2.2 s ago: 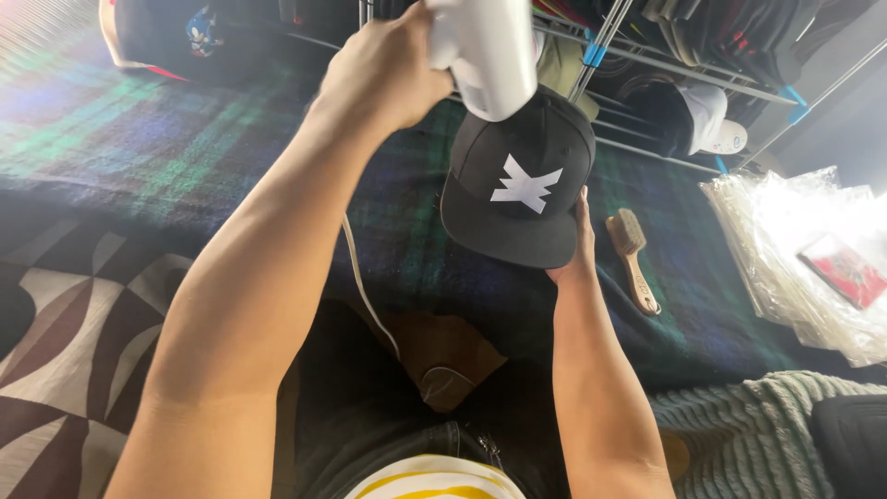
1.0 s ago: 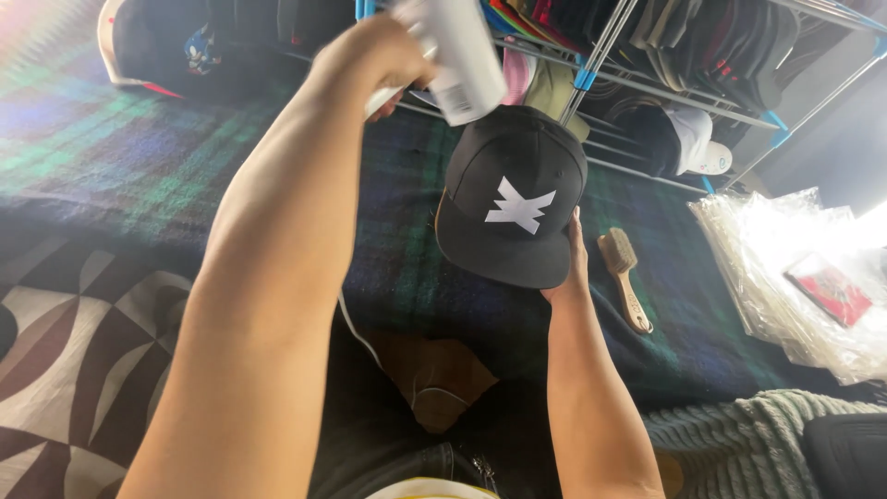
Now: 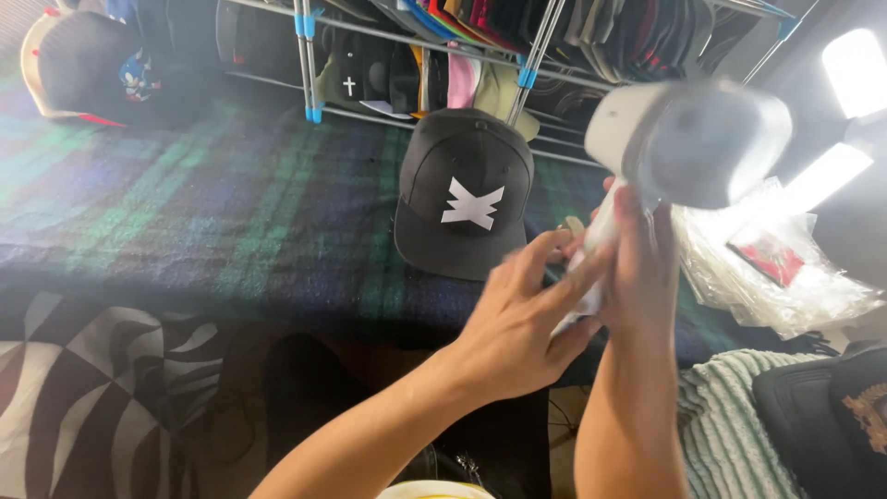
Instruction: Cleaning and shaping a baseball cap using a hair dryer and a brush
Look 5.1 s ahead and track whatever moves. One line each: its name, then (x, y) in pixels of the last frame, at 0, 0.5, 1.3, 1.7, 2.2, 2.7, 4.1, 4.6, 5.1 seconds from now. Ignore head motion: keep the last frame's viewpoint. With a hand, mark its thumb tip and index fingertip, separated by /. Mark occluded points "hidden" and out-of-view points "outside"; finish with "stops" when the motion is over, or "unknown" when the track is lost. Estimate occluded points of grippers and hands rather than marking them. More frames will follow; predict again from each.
white hair dryer: (679, 150) (544, 86) (586, 164) (565, 247) (587, 218) (586, 223) (568, 91) (577, 201) (592, 125)
left hand: (580, 308)/(586, 239) (423, 256)/(400, 223) (438, 269)/(409, 234) (440, 269)/(408, 232) (438, 270)/(409, 233) (434, 270)/(407, 235) stops
right hand: (621, 193)/(602, 188) (551, 166)/(547, 161) (558, 203)/(584, 195) (535, 268)/(537, 291) (571, 232)/(565, 254) (580, 239)/(568, 260) (574, 95)/(594, 130) (582, 215)/(570, 242) (577, 158)/(598, 176)

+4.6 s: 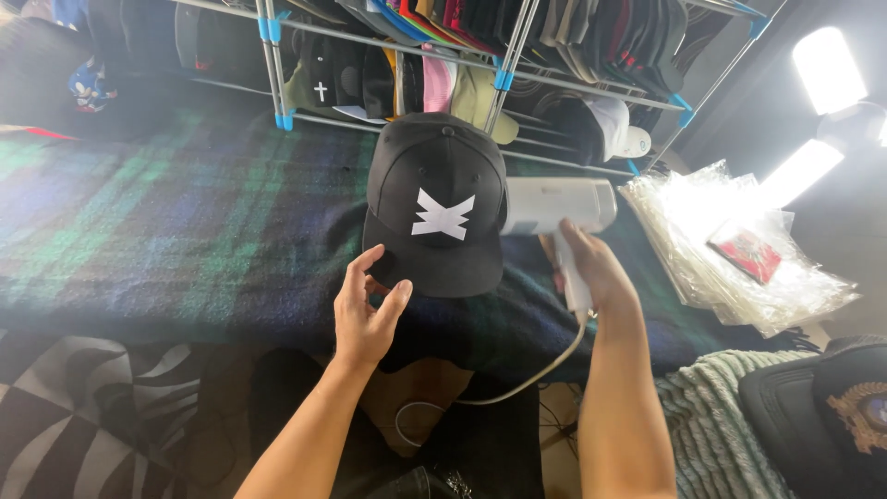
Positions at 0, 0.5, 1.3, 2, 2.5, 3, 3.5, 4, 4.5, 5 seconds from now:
white hair dryer: (559, 207) (571, 132) (548, 201) (564, 145) (569, 120) (553, 104) (570, 211) (473, 228) (335, 173) (442, 158)
black baseball cap with white logo: (437, 205) (437, 205) (437, 205) (437, 205) (437, 205) (437, 205) (440, 203) (427, 191) (442, 206) (442, 226)
left hand: (404, 284)/(378, 248) (408, 283)/(383, 247) (407, 283)/(381, 246) (407, 283)/(381, 247) (413, 282)/(386, 244) (407, 282)/(386, 247) (381, 261)/(381, 231) (334, 252)/(385, 231) (316, 265)/(393, 239) (335, 254)/(388, 231)
right hand: (564, 221)/(553, 248) (556, 166)/(579, 183) (556, 211)/(547, 237) (566, 172)/(562, 194) (564, 153)/(590, 168) (558, 110)/(570, 143) (589, 246)/(597, 231) (485, 277)/(502, 250) (355, 210)/(387, 178) (447, 224)/(471, 199)

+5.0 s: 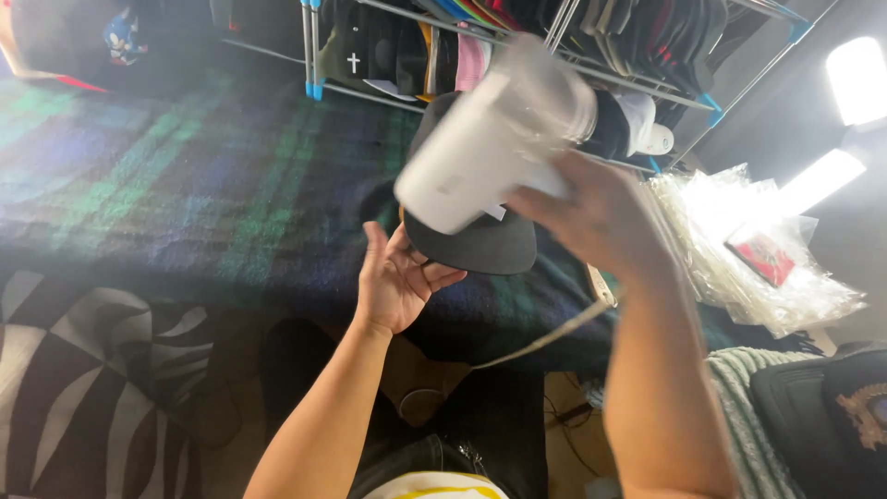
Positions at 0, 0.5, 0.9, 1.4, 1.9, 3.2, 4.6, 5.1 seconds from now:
white hair dryer: (492, 139) (592, 204) (563, 217) (409, 162) (427, 127) (416, 168) (596, 84) (590, 65)
black baseball cap with white logo: (474, 208) (477, 184) (475, 184) (475, 180) (479, 190) (479, 181) stops
left hand: (371, 228)/(423, 209) (407, 231)/(421, 206) (391, 226)/(423, 207) (353, 236)/(423, 221) (362, 226)/(426, 212) (359, 232)/(426, 219) (423, 241)/(432, 225) (429, 238)/(438, 225)
right hand: (494, 203)/(514, 182) (602, 242)/(613, 215) (572, 255)/(586, 231) (430, 209)/(457, 175) (449, 198)/(469, 165) (433, 214)/(461, 178) (583, 124)/(603, 137) (595, 86)/(616, 100)

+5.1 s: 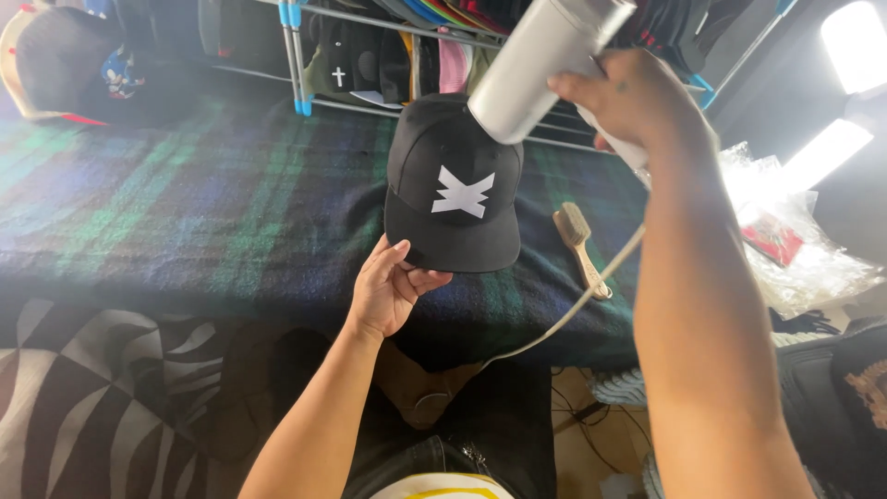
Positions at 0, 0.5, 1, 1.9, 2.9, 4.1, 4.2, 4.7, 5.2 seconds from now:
white hair dryer: (547, 58) (571, 140) (571, 216) (594, 172) (461, 53) (328, 132) (327, 129) (396, 26) (418, 25)
left hand: (406, 243)/(417, 230) (398, 246)/(408, 223) (399, 247)/(409, 222) (382, 254)/(409, 258) (445, 111)/(406, 88) (333, 156)/(316, 169) (334, 155)/(314, 164) (361, 61)/(342, 43) (394, 43)/(376, 5)
right hand: (553, 79)/(580, 91) (572, 149)/(578, 179) (547, 235)/(551, 251) (577, 177)/(591, 197) (512, 179)/(508, 172) (522, 180)/(507, 193) (522, 174)/(504, 183) (513, 182)/(502, 175) (511, 176)/(496, 167)

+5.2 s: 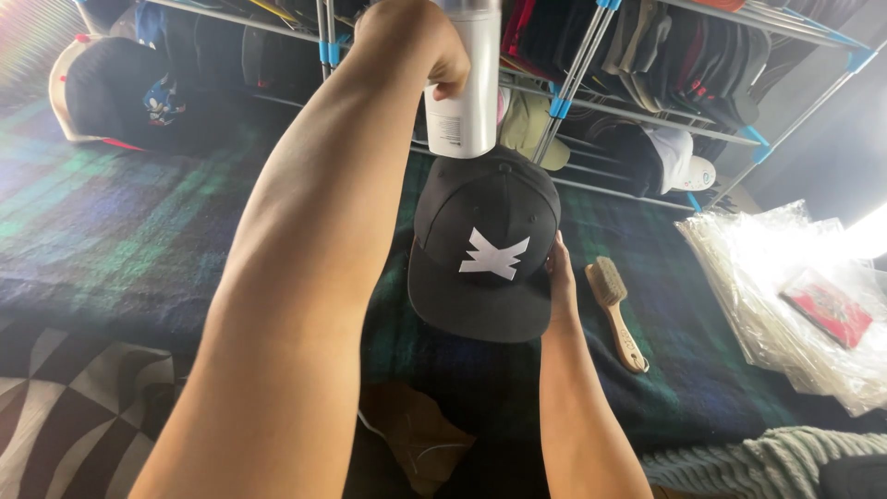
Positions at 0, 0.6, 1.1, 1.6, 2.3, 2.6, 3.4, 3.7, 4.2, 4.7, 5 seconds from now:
white hair dryer: (467, 76) (364, 169) (351, 156) (342, 204) (669, 143) (564, 93) (527, 76) (603, 104) (606, 123) (609, 239) (707, 240)
left hand: (440, 96)/(424, 54) (362, 203)/(344, 213) (370, 204)/(347, 208) (356, 240)/(325, 232) (590, 309)/(607, 225) (449, 275)/(412, 235) (434, 301)/(439, 273) (433, 299)/(439, 273) (431, 300)/(435, 273) (429, 303)/(431, 275) (429, 295)/(430, 267)
right hand: (553, 234)/(538, 222) (560, 234)/(536, 238) (555, 230)/(544, 217) (555, 230)/(534, 222) (594, 207)/(643, 172) (579, 136)/(601, 95) (541, 63)/(587, 106) (621, 98)/(646, 143) (625, 126)/(635, 171) (630, 246)/(622, 275) (711, 259)/(695, 281)

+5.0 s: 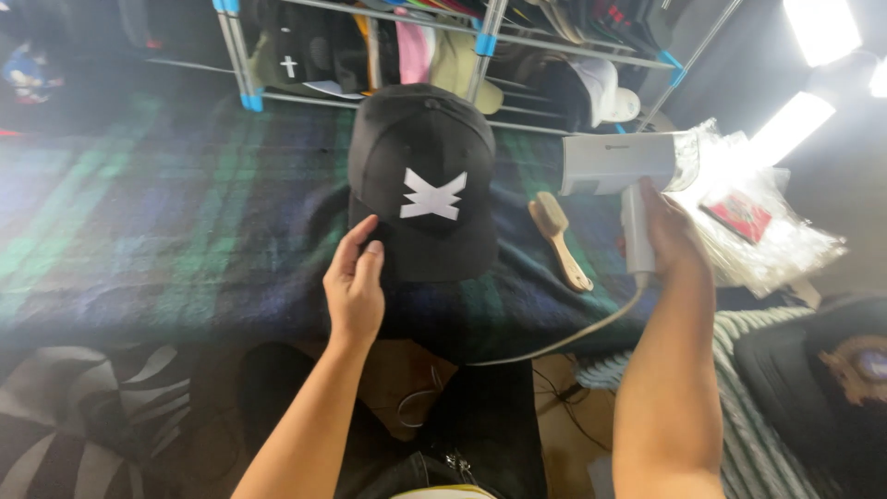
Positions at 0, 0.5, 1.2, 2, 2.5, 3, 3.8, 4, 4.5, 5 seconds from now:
white hair dryer: (628, 165) (616, 204) (614, 209) (614, 209) (614, 209) (614, 209) (614, 209) (614, 209) (614, 209) hidden
wooden brush: (559, 240) (559, 240) (602, 190) (414, 43) (364, 99) (327, 200) (292, 97) (346, 171) (369, 197) (508, 104)
left hand: (376, 251)/(373, 223) (376, 252)/(375, 226) (375, 259)/(354, 233) (396, 73)/(401, 42) (340, 116)/(350, 99) (337, 215)/(319, 192) (295, 128)/(281, 120) (391, 184)/(357, 178) (412, 215)/(410, 225) (414, 264)/(397, 236)
right hand: (632, 183)/(622, 207) (604, 216)/(614, 230) (581, 228)/(587, 222) (491, 216)/(490, 208) (490, 221)/(484, 208) (493, 220)/(486, 207) (509, 221)/(506, 217) (439, 259)/(456, 222) (430, 254)/(419, 216) (520, 103)/(516, 104)

